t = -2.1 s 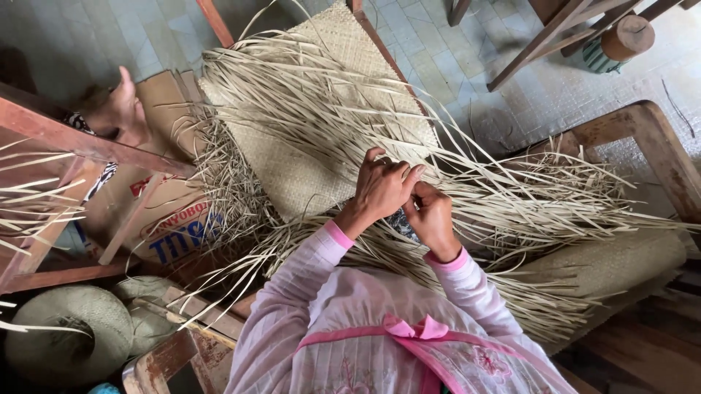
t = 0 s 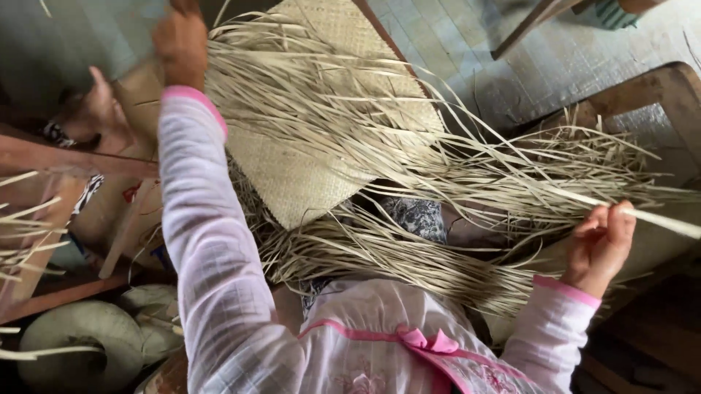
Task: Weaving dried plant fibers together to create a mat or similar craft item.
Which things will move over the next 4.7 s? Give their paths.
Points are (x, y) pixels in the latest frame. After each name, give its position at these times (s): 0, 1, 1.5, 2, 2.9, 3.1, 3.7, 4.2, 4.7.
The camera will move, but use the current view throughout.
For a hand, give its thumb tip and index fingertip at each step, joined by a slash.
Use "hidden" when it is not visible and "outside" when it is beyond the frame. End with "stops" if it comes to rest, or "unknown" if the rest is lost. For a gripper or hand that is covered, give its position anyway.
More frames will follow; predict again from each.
left hand: (199, 32)/(198, 26) (167, 232)/(165, 227) (168, 320)/(171, 314) (220, 313)/(202, 291) (203, 280)/(205, 278) (249, 317)/(256, 298) (227, 207)/(228, 194) (215, 210)/(196, 178) (247, 215)/(246, 204)

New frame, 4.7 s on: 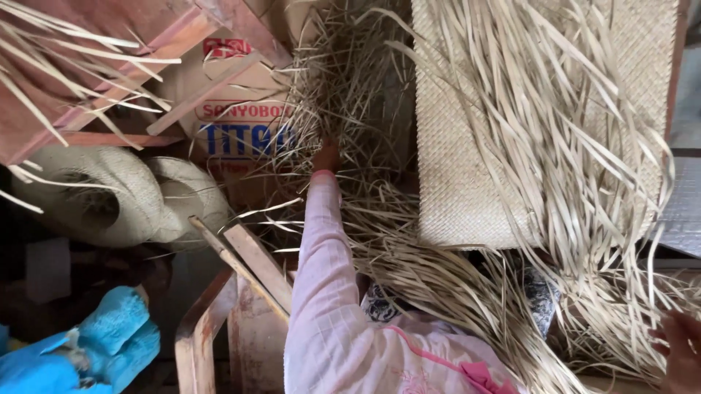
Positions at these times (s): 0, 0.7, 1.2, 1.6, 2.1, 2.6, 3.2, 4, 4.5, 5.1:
flat wooden scraper: hidden (460, 258) (436, 279) (354, 224) outside outside (613, 243) outside outside outside
long dried fiber strand: hidden (597, 268) outside (659, 338) outside outside outside outside outside outside
left hand: (333, 158)/(337, 144) (566, 266)/(591, 271) (511, 278)/(559, 275) (438, 166)/(441, 153) outside outside (610, 232)/(634, 243) (683, 371)/(638, 372) outside outside/(699, 390)
right hand: (668, 319)/(671, 313) (636, 293)/(610, 272) unknown

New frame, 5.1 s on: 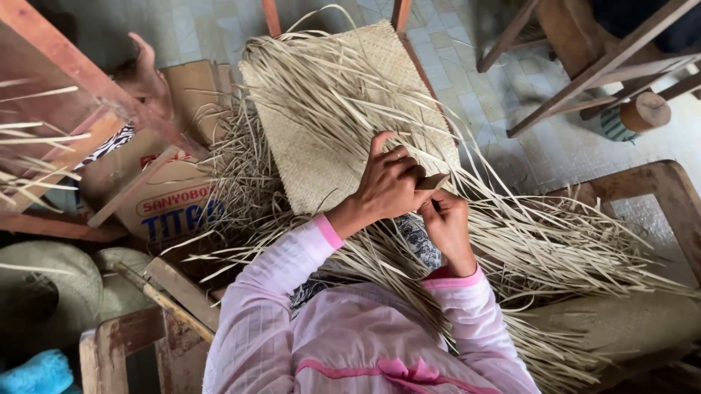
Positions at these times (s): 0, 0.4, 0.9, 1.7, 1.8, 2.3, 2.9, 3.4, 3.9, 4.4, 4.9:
flat wooden scraper: (429, 182) (345, 119) (345, 129) (252, 125) (299, 139) (407, 174) (363, 128) (432, 190) (316, 97) (424, 184) (422, 194)
long dried fiber strand: (432, 195) (365, 185) (391, 198) (392, 195) (392, 194) (403, 198) (438, 178) (433, 200) (417, 205) (450, 164) (431, 204)
left hand: (442, 176)/(418, 181) (359, 117)/(339, 143) (362, 129)/(350, 140) (273, 137)/(264, 140) (320, 144)/(311, 146) (415, 171)/(396, 183) (370, 126)/(360, 132) (441, 183)/(422, 186) (333, 96)/(322, 112) (444, 186)/(435, 177) (441, 194)/(423, 195)
right hand: (421, 195)/(419, 212) (380, 194)/(371, 208) (413, 199)/(401, 203) (415, 197)/(404, 204) (411, 197)/(400, 202) (402, 199)/(397, 209) (440, 192)/(425, 193) (421, 198)/(420, 206) (441, 221)/(434, 227) (455, 192)/(447, 196) (410, 215)/(412, 226)

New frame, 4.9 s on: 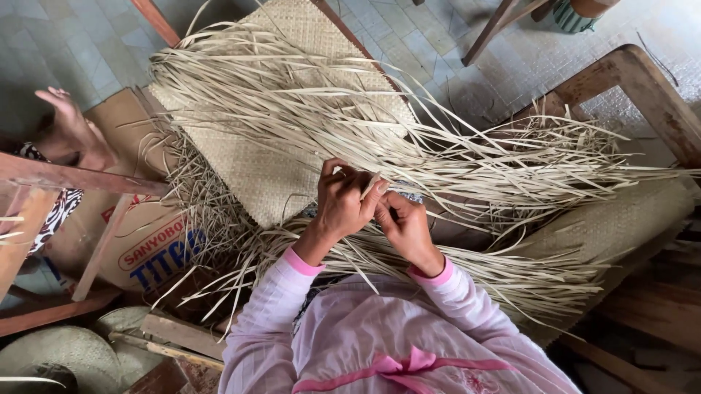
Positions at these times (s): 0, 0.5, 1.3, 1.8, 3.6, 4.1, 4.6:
flat wooden scraper: (370, 186) (349, 152) (366, 158) (393, 164) (365, 199) (335, 183) hidden
long dried fiber strand: (386, 190) (361, 198) (384, 175) (397, 182) (519, 114) (463, 138) (199, 142)
left hand: (388, 182)/(373, 186) (361, 148)/(348, 153) (377, 158)/(362, 178) (400, 171)/(386, 169) (387, 229)/(395, 189) (324, 188)/(320, 194) unknown
right hand: (370, 206)/(375, 216) (372, 207)/(373, 217) (390, 182)/(384, 180) (376, 193)/(380, 197) unknown

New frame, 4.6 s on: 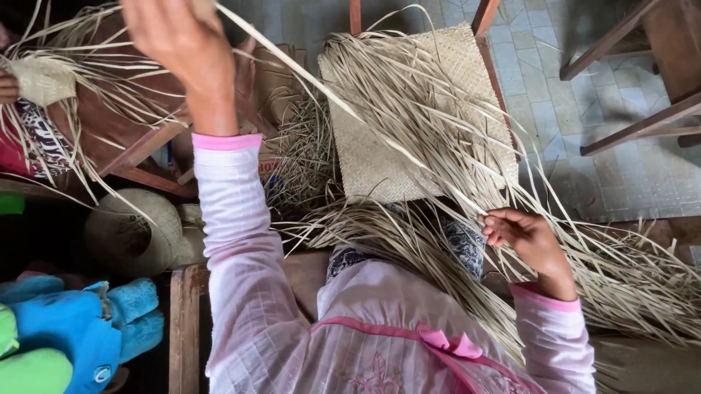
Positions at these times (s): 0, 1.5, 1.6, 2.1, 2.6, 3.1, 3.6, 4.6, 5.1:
flat wooden scraper: hidden (432, 191) (428, 179) (375, 149) (467, 156) (447, 146) (393, 121) (451, 158) (362, 94)
long dried fiber strand: (356, 115) (444, 200) (444, 203) (445, 172) (456, 186) (431, 186) (441, 193) (440, 190) (451, 203)
right hand: (495, 229)/(484, 218) (445, 206)/(438, 206) (444, 207)/(438, 211) (459, 169)/(453, 174) (444, 188)/(446, 201) (434, 191)/(432, 201) (470, 199)/(456, 205) (433, 202)/(433, 213) (485, 217)/(471, 223)

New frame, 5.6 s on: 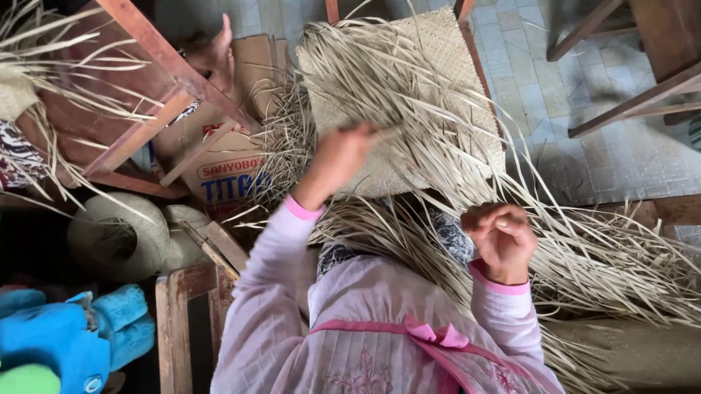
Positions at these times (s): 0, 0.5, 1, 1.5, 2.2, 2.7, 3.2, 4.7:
flat wooden scraper: (383, 134) (391, 126) (452, 178) (434, 175) (362, 82) (447, 187) (433, 172) (428, 142)
long dried fiber strand: (444, 206) (409, 180) (442, 206) (433, 199) (431, 210) (448, 209) (434, 204) (430, 197)
left hand: (378, 144)/(390, 132) (379, 135)/(382, 116) (451, 190)/(436, 196) (440, 169)/(430, 182) (372, 93)/(361, 107) (452, 195)/(436, 199) (441, 175)/(427, 187) (431, 151)/(424, 171)
right hand: (495, 221)/(481, 213) (425, 200)/(424, 196) (432, 207)/(434, 223) (432, 211)/(428, 219) (450, 231)/(444, 227) (442, 217)/(435, 226) (439, 213)/(434, 226) (445, 195)/(450, 207)

